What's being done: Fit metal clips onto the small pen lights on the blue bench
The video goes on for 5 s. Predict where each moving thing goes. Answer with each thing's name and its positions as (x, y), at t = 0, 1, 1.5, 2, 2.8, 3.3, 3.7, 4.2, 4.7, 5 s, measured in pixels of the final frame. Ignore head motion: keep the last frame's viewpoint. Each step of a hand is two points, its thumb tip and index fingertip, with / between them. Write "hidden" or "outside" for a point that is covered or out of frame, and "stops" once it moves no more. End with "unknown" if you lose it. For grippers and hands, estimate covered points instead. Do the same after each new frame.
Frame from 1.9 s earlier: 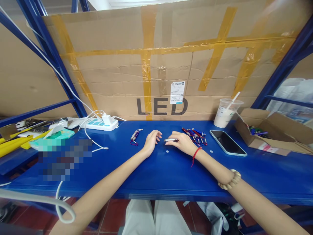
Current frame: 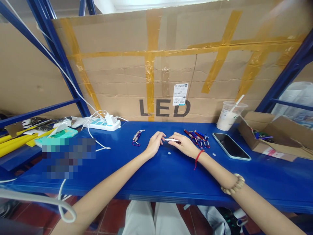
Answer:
silver pen light with clip: (171, 140) (169, 139) (172, 140) (172, 142) (172, 141) (172, 143) (172, 143) (173, 140) (168, 139) (155, 137)
left hand: (162, 133)/(165, 137) (162, 135)/(164, 138) (159, 130)/(164, 134) (159, 129)/(165, 133) (159, 129)/(165, 134) (160, 129)/(165, 135) (160, 130)/(166, 135) (169, 138)/(168, 138) (164, 136)/(165, 137) (152, 131)/(150, 132)

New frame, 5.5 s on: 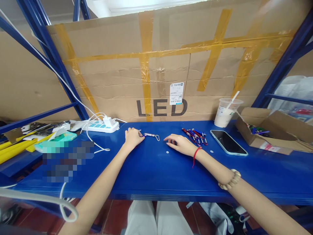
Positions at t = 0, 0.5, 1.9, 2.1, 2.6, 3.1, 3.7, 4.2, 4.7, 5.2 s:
purple pen light with clip: (140, 134) (163, 142) (168, 135) (169, 132) (167, 136) (165, 138) (165, 139) stops
left hand: (144, 136)/(142, 137) (163, 139)/(162, 143) (153, 131)/(157, 134) (153, 131)/(158, 134) (154, 129)/(158, 130) stops
right hand: (167, 143)/(164, 142) (163, 148)/(160, 139) (169, 135)/(164, 134) (169, 134)/(164, 132) (167, 137)/(162, 136) (166, 139)/(160, 138) (165, 140)/(159, 139) (164, 142)/(162, 142) stops

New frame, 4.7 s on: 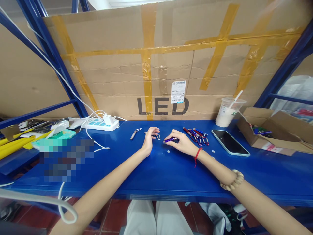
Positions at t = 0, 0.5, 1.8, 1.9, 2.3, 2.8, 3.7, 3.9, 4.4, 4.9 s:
purple pen light with clip: (170, 140) (169, 140) (170, 139) (170, 139) (170, 139) (169, 139) (168, 134) (168, 135) (162, 136) (148, 135)
left hand: (153, 128)/(159, 130) (153, 128)/(159, 130) (154, 129)/(160, 131) (154, 129)/(160, 131) (154, 129)/(160, 131) (155, 129)/(160, 131) (160, 130)/(163, 133) (168, 136)/(166, 138) (158, 129)/(158, 132) (147, 129)/(147, 130)
right hand: (165, 142)/(165, 142) (166, 141)/(164, 141) (165, 142)/(165, 141) (165, 142)/(165, 141) (166, 141)/(165, 141) (166, 141)/(164, 140) (170, 134)/(164, 134) (168, 138)/(163, 132) (166, 143)/(161, 135) (167, 141)/(163, 141)

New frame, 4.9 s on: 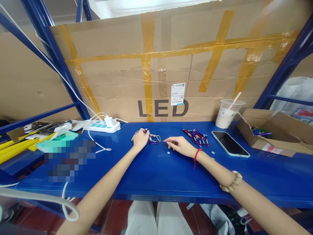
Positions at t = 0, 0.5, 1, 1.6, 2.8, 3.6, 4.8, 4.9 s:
silver pen light with clip: (153, 136) (153, 136) (154, 136) (148, 138) (139, 135) stops
purple pen light with clip: (149, 136) (155, 138) (156, 138) (150, 140) (140, 136) stops
left hand: (148, 130)/(147, 132) (149, 135)/(150, 129) (149, 136)/(157, 136) (143, 136)/(150, 138) (131, 135)/(136, 134) (133, 135)/(133, 131) (147, 135)/(150, 132) (145, 136)/(148, 131)
right hand: (167, 142)/(163, 143) (167, 143)/(164, 143) (169, 141)/(165, 142) (173, 139)/(170, 140) (173, 140)/(169, 140) (173, 140)/(169, 141) (185, 135)/(184, 132) (186, 135)/(186, 134)

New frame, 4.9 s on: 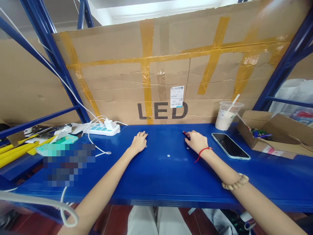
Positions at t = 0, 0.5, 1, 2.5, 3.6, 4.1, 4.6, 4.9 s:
red pen light: (186, 134) (186, 134) (177, 137) (161, 144) (160, 137) (159, 138) (163, 141) (161, 141)
left hand: (145, 138)/(148, 134) (138, 141)/(141, 134) (165, 146)/(170, 140) (153, 137)/(152, 138) (155, 129)/(163, 136) (153, 129)/(162, 134) (148, 127)/(163, 134) (152, 127)/(165, 135)
right hand: (186, 138)/(186, 136) (186, 138)/(185, 135) (181, 140)/(178, 138) (160, 143)/(160, 143) (162, 137)/(163, 142) (161, 137)/(164, 144) (162, 141)/(163, 144) (161, 141)/(161, 143)

